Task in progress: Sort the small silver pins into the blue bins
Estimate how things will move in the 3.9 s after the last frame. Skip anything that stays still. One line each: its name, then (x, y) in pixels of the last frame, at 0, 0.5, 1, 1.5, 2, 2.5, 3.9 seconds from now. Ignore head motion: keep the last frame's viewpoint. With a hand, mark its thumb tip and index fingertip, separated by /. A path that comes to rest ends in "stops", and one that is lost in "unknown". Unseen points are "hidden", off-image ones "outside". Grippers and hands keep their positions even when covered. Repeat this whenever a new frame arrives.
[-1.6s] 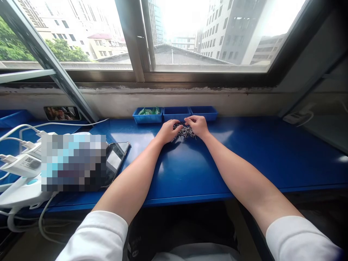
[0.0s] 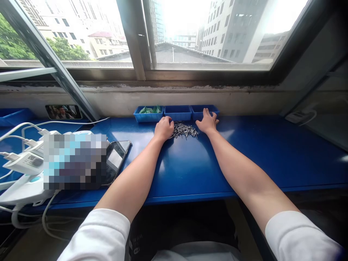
left hand: (172, 121)/(172, 120) (176, 124)/(174, 121) (180, 128)/(178, 126) (181, 128)/(180, 125) (181, 129)/(184, 125) (180, 130)/(185, 127) (177, 121)/(180, 121)
right hand: (197, 121)/(203, 108) (192, 119)/(194, 114) (182, 127)/(183, 128) (182, 127)/(182, 128) (182, 127)/(182, 128) (181, 128)/(182, 127) (183, 119)/(182, 121)

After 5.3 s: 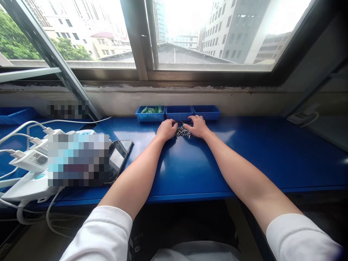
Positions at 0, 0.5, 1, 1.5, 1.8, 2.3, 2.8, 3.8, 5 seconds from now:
small silver pin: hidden hidden hidden (185, 121) (182, 121) (192, 112) hidden hidden hidden
left hand: (177, 124)/(177, 125) (187, 128)/(182, 128) (186, 126)/(181, 124) (182, 123)/(183, 124) (178, 122)/(180, 124) (177, 121)/(177, 119) (178, 124)/(177, 122) (184, 129)/(181, 126) (183, 127)/(185, 128)
right hand: (184, 125)/(188, 119) (185, 129)/(185, 126) (185, 125)/(184, 127) (186, 116)/(188, 122) (184, 120)/(184, 120) (194, 115)/(194, 112) (196, 122)/(201, 111) (185, 129)/(184, 128) (184, 126)/(185, 125)

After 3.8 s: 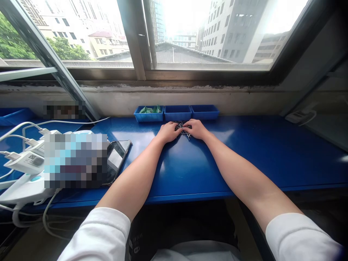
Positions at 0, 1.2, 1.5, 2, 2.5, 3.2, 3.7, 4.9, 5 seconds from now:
small silver pin: hidden (183, 124) (183, 122) (182, 121) (184, 117) hidden hidden hidden hidden
left hand: (183, 129)/(179, 126) (182, 127)/(183, 128) (182, 126)/(183, 124) (178, 123)/(180, 125) (178, 122)/(178, 120) (175, 125)/(176, 125) (177, 126)/(176, 126) stops
right hand: (183, 128)/(182, 127) (183, 126)/(184, 125) (184, 122)/(185, 122) (184, 121)/(185, 120) (187, 119)/(187, 116) (196, 118)/(201, 110) (196, 117)/(200, 111) (185, 127)/(186, 129) (186, 126)/(186, 128)

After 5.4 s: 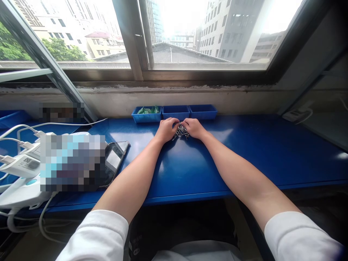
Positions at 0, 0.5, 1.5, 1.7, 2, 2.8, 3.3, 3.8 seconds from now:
right hand: (182, 122)/(184, 128) (181, 124)/(180, 122) (190, 123)/(197, 109) (190, 121)/(195, 110) (182, 127)/(185, 123) (181, 129)/(183, 129) (181, 127)/(181, 128) (181, 128)/(180, 127)

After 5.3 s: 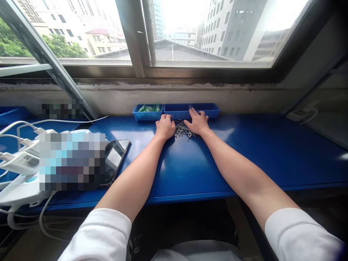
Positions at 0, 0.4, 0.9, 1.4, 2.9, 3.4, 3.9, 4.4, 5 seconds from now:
small silver pin: hidden hidden hidden hidden (181, 119) (184, 109) hidden hidden hidden
left hand: (173, 121)/(174, 118) (174, 122)/(174, 119) (181, 127)/(181, 125) (182, 128)/(181, 127) (178, 120)/(180, 122) (176, 120)/(175, 115) (177, 122)/(174, 116) (179, 124)/(178, 120) (179, 127)/(181, 127)
right hand: (185, 120)/(189, 110) (183, 119)/(186, 110) (183, 129)/(184, 128) (184, 126)/(183, 129) (185, 120)/(183, 119) (185, 120)/(185, 110) (182, 124)/(186, 111) (183, 126)/(184, 123) (182, 128)/(183, 129)

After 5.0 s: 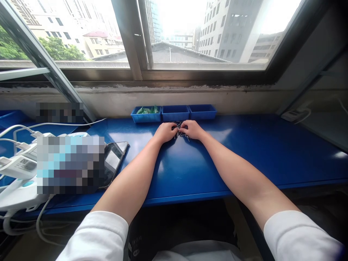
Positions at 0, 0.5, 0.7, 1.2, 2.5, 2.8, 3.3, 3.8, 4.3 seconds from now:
left hand: (177, 129)/(179, 129) (177, 125)/(178, 121) (178, 125)/(180, 122) (177, 123)/(178, 124) (179, 127)/(178, 128) (179, 127)/(178, 128) (178, 126)/(179, 130) (178, 126)/(179, 129) (177, 125)/(179, 126)
right hand: (180, 130)/(181, 131) (180, 123)/(179, 125) (182, 124)/(178, 124) (179, 123)/(180, 123) (181, 124)/(184, 112) (180, 124)/(183, 111) (179, 129)/(178, 126) (179, 129)/(178, 129) (184, 124)/(183, 127)

